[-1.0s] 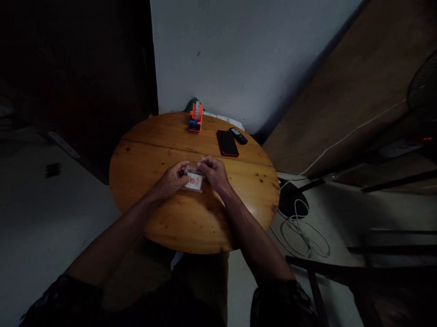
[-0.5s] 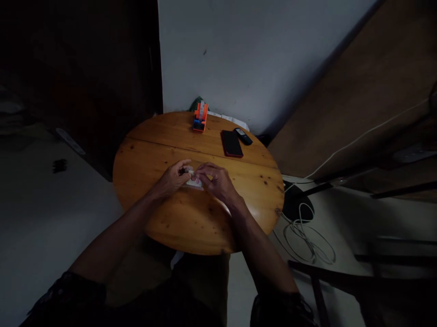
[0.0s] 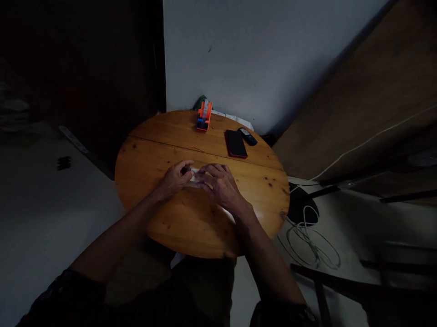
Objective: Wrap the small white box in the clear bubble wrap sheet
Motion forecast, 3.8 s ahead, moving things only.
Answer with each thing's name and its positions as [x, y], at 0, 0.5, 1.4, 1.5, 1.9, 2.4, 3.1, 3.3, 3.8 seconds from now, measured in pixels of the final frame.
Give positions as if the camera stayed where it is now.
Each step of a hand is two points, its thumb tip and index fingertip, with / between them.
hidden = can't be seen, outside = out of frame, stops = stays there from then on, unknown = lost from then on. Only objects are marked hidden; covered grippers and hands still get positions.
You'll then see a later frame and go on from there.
right hand: [199, 183]/[194, 178] [197, 180]/[194, 182] [204, 176]/[197, 175] [203, 178]/[197, 178] [211, 169]/[212, 163] [197, 154]/[201, 149] [200, 177]/[191, 175] [200, 180]/[190, 175] [198, 190]/[189, 180]

